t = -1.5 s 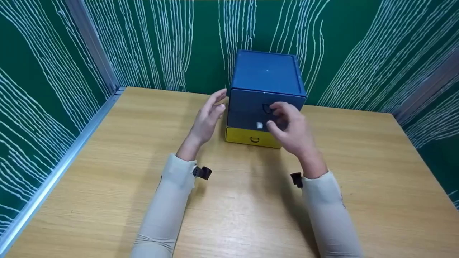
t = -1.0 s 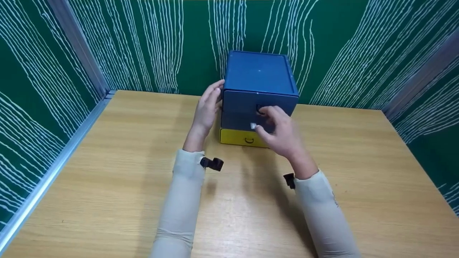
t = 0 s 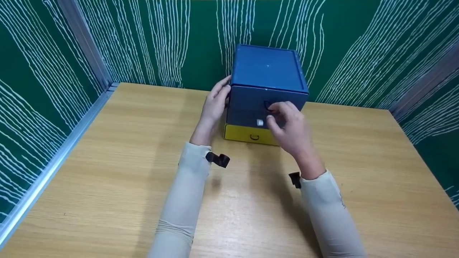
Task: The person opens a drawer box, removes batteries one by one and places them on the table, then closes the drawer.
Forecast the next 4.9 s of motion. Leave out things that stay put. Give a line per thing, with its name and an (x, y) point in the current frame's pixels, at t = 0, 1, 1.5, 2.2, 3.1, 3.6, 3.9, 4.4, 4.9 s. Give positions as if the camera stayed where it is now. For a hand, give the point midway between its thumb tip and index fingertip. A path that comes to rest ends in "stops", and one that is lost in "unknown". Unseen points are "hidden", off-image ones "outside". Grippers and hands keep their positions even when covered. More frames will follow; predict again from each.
blue plastic drawer: (267, 102) (268, 107) (268, 116) (270, 125) (273, 136) (274, 149) (274, 155) (274, 154) (273, 151)
right hand: (278, 112) (278, 118) (280, 127) (284, 138) (289, 150) (291, 163) (290, 169) (291, 169) (290, 165)

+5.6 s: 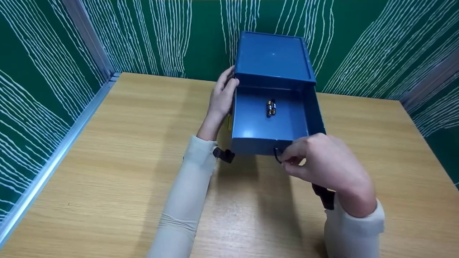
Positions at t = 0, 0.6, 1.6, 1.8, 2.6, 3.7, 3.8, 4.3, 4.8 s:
black and gold battery: (274, 107) (274, 107) (274, 107) (274, 107) (271, 108) (270, 108) (271, 108) (271, 106) (279, 94)
right hand: (291, 162) (292, 161) (281, 105) (279, 107) (280, 105) (281, 106) (281, 105) (281, 103) (288, 93)

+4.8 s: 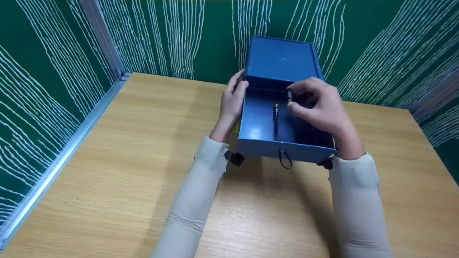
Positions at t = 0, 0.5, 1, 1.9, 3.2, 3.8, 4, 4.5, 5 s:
black and gold battery: (290, 97) (297, 102) (298, 102) (316, 96) (331, 101) (330, 109) (328, 109) hidden hidden
right hand: (298, 97) (305, 100) (307, 101) (325, 95) (339, 100) (337, 108) (335, 111) (330, 117) (327, 116)

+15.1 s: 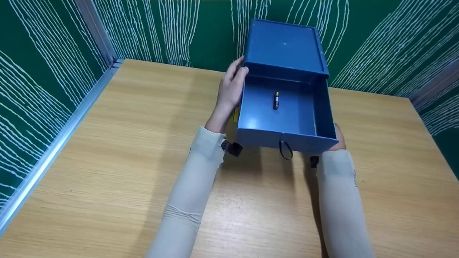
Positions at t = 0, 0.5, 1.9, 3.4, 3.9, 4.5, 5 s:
black and gold battery: (276, 100) (276, 100) (277, 100) (285, 97) (299, 93) (317, 83) (334, 81)
left hand: (253, 61) (253, 59) (258, 46) (264, 50) stops

